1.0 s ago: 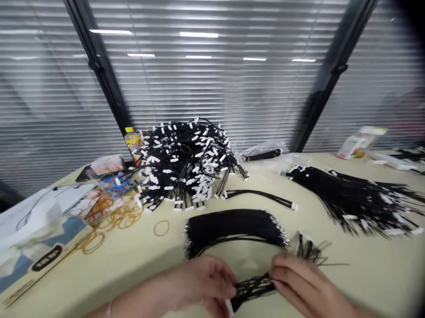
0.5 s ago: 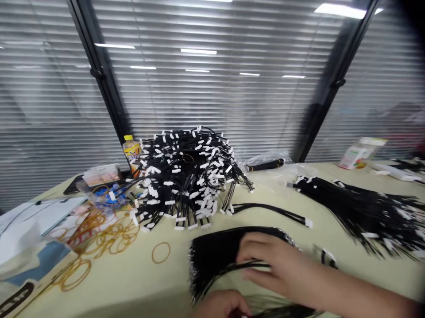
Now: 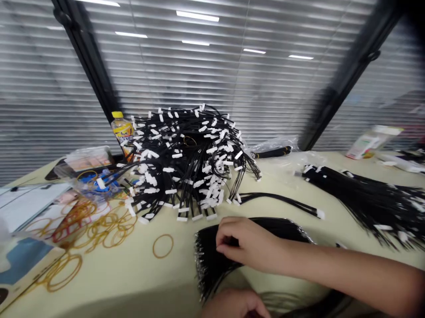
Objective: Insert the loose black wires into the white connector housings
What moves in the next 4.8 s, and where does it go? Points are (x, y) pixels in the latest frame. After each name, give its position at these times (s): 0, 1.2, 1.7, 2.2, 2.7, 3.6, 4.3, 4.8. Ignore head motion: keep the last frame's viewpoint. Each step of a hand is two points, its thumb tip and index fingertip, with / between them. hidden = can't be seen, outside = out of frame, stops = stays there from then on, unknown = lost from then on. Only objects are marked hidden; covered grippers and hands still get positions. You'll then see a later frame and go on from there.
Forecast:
black wire harness with white connectors: (305, 309) (267, 253) (270, 253) (269, 253) (268, 253) (272, 252) (269, 256) (270, 253)
left hand: outside (224, 258)/(220, 252) (228, 257)/(223, 251) (225, 256)/(221, 248) (223, 254)/(222, 247) (224, 261)/(223, 253) (221, 251)/(220, 242) (221, 252)/(219, 241)
right hand: (222, 250)/(220, 252) (246, 261)/(253, 269) (242, 257)/(249, 265) (243, 257)/(248, 265) (242, 257)/(245, 264) (235, 261)/(241, 270) (224, 295)/(222, 305) (241, 296)/(229, 299)

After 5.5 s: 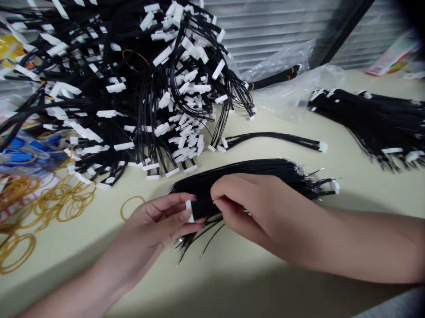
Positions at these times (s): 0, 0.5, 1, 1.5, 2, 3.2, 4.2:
right hand: (223, 203)/(223, 211) (216, 203)/(219, 211) (213, 201)/(213, 203) (215, 207)/(213, 210) (222, 202)/(222, 214) (217, 210)/(218, 209) (210, 203)/(210, 204)

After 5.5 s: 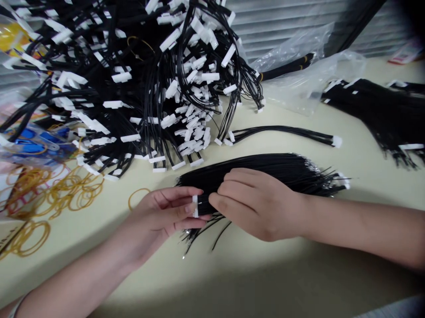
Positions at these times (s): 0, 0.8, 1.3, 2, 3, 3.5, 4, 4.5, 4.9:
black wire harness with white connectors: (266, 194) (271, 206) hidden hidden outside outside outside outside hidden
thin black wire harness with white connectors: (284, 130) (284, 130) (284, 130) (284, 130) (284, 130) (284, 130) (284, 116) hidden (286, 139)
left hand: (196, 207)/(197, 191) (198, 221)/(199, 176) (256, 206)/(259, 169) unknown
right hand: (219, 205)/(218, 205) (228, 216)/(223, 193) unknown

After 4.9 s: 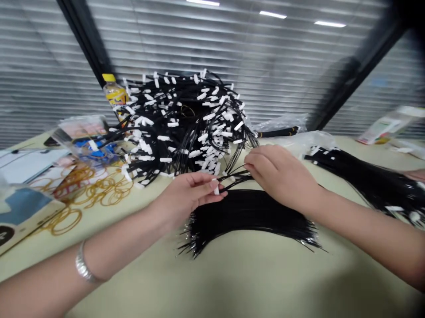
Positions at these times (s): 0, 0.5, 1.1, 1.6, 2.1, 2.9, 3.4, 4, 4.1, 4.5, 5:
thin black wire harness with white connectors: (262, 175) (242, 188) (241, 187) (252, 184) (251, 185) (261, 193) (255, 197) stops
single black wire: hidden hidden (243, 213) (251, 213) (250, 214) (262, 213) (257, 211) stops
left hand: (219, 181)/(219, 183) (210, 185)/(210, 187) (210, 184)/(211, 187) (210, 183)/(209, 183) (210, 184)/(210, 184) (211, 203)/(208, 200) (210, 206)/(208, 201) stops
right hand: (251, 167)/(247, 163) (207, 227)/(210, 225) (211, 214)/(213, 218) (214, 216)/(211, 219) (214, 215)/(211, 220) (235, 212)/(239, 220) (224, 205)/(226, 213) (226, 207)/(227, 216) stops

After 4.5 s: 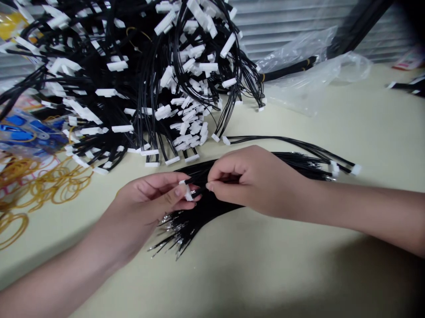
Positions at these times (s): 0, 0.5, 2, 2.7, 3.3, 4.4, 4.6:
thin black wire harness with white connectors: (262, 166) (263, 167) (249, 164) (240, 164) (247, 160) (255, 165) (255, 164)
single black wire: hidden hidden hidden hidden (243, 199) (276, 206) (268, 197)
right hand: (215, 186)/(220, 197) (214, 186)/(221, 197) (210, 224)/(210, 231) (159, 241)/(169, 248) (187, 183)/(186, 193) (211, 184)/(216, 185) (208, 186)/(212, 188)

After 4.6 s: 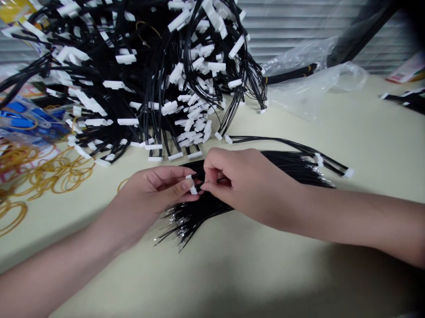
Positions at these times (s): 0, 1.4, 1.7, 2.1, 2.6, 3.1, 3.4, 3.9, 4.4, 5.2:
thin black wire harness with white connectors: (258, 162) (244, 154) (247, 150) (257, 152) (261, 158) (258, 162) (259, 162) (260, 163) (259, 164) (255, 164)
single black wire: hidden hidden (256, 192) (274, 189) (268, 186) (266, 189) (269, 189) (268, 191) (267, 191) hidden
left hand: (197, 182)/(196, 174) (182, 169)/(187, 165) (183, 167)/(187, 163) (188, 178)/(190, 169) (197, 182)/(196, 171) (194, 185)/(195, 175) (193, 185)/(194, 175) (197, 187)/(196, 177) (198, 187)/(197, 177) (197, 181)/(198, 177)
right hand: (212, 181)/(216, 183) (202, 200)/(205, 203) (209, 190)/(210, 198) (227, 178)/(229, 190) (226, 177)/(228, 189) (219, 182)/(221, 193) (223, 176)/(224, 189) (220, 184)/(227, 197) (217, 185)/(227, 197) (217, 229)/(219, 231)

